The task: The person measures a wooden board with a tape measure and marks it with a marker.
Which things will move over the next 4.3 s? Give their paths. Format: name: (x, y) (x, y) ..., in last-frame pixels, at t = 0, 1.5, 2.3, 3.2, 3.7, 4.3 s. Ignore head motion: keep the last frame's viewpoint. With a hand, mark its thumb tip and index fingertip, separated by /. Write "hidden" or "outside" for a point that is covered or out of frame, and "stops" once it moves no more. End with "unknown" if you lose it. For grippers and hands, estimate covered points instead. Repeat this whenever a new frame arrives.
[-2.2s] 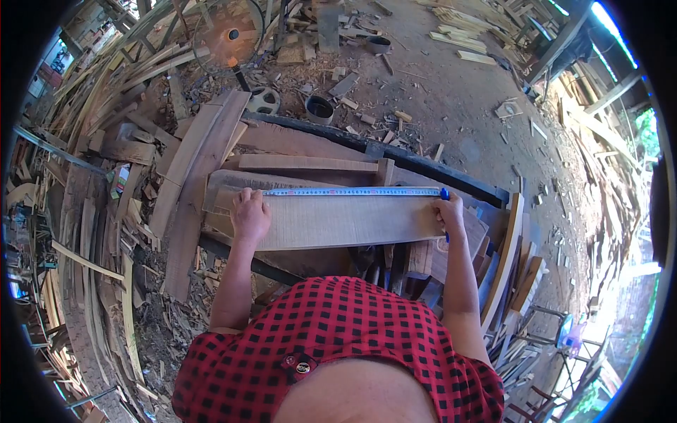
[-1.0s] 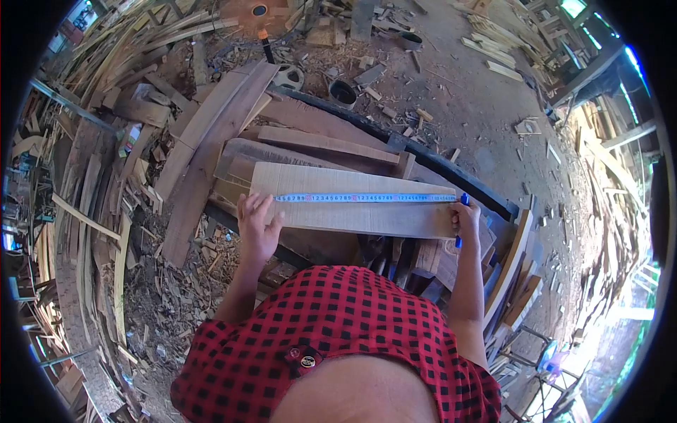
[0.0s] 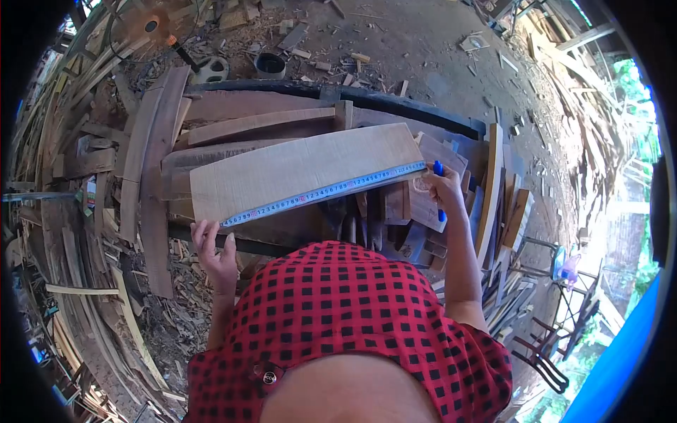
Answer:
blue measuring tape: (319, 194) (308, 198) (309, 199) (411, 190) (476, 189) (471, 199)
blue marker: (440, 188) (434, 190) (433, 189) (485, 243) (472, 264) (450, 272)
left hand: (229, 238)/(217, 225) (213, 232)/(211, 228) (217, 230)/(214, 226) (276, 219)/(269, 186) (279, 221)/(274, 179) (278, 218)/(276, 174)
right hand: (426, 175)/(426, 171) (424, 170)/(426, 169) (424, 170)/(427, 170) (498, 228)/(503, 226) (486, 257)/(487, 257) (454, 256)/(458, 258)

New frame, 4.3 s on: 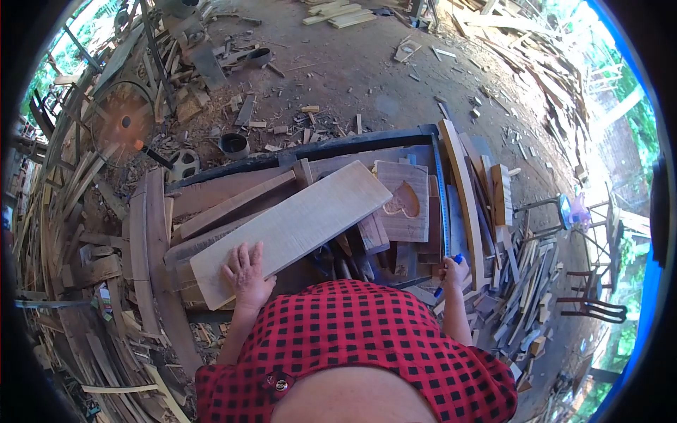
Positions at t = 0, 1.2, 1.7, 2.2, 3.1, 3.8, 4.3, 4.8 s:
blue marker: (450, 273) (428, 227) (400, 218) (397, 218) (396, 218) (396, 213) stops
left hand: (272, 279)/(257, 244) (256, 272)/(254, 239) (264, 277)/(256, 245) (212, 269)/(192, 258) (212, 264)/(188, 256) (215, 266)/(188, 260) (205, 268)/(191, 271) (170, 273)/(176, 272)
right hand: (447, 257)/(451, 258) (414, 208)/(420, 202) (383, 201)/(388, 194) (383, 203)/(384, 194) (384, 202)/(384, 194) (382, 197)/(382, 188) (380, 194)/(382, 194) (386, 176)/(382, 187)

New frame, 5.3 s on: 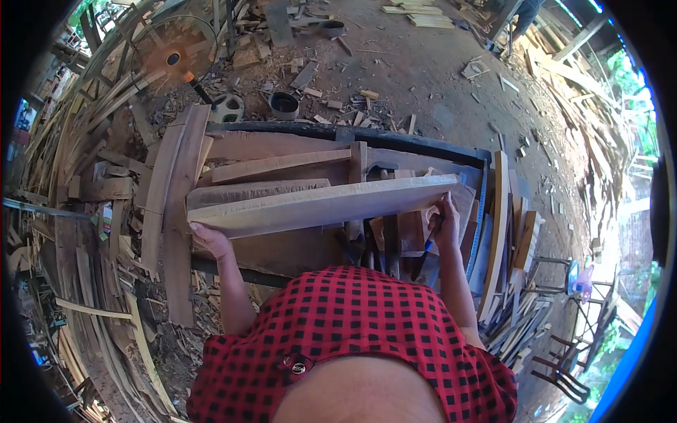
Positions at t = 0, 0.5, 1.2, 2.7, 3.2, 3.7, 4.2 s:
pale wooden board: (326, 206) (320, 207) (309, 207) (319, 208) (330, 202) (327, 205) (304, 210)
blue marker: (432, 239) (431, 237) (429, 237) (439, 217) (491, 285) (468, 295) hidden
left hand: (189, 223)/(197, 210) (193, 224)/(198, 218) (193, 221)/(199, 214) (235, 213)/(222, 209) (228, 210)/(220, 205) (212, 228)/(227, 227) (260, 228)/(280, 223)
right hand: (449, 194)/(438, 200) (449, 192)/(435, 197) (448, 192)/(435, 200) (425, 202)/(427, 207) (489, 267)/(490, 270) (463, 276)/(468, 285) unknown

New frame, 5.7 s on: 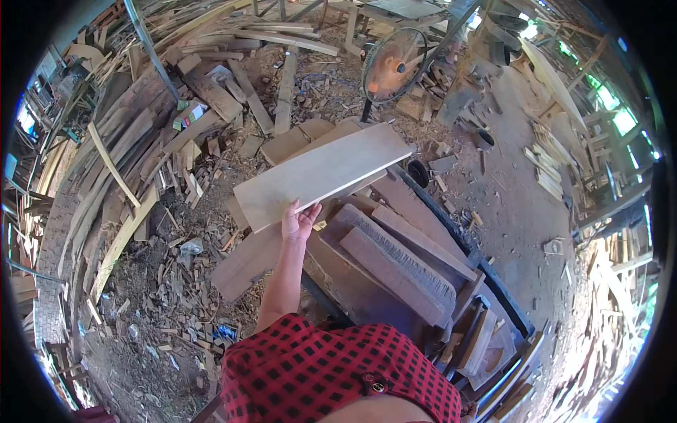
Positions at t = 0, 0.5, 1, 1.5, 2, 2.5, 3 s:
pale wooden board: (323, 174) (321, 166) (321, 164) (307, 154) stops
left hand: (297, 198)/(302, 195) (286, 184)/(298, 184) (281, 182)/(299, 185) (279, 170)/(294, 170) (285, 172)/(296, 182) (286, 215)/(269, 210) (285, 209)/(267, 219)

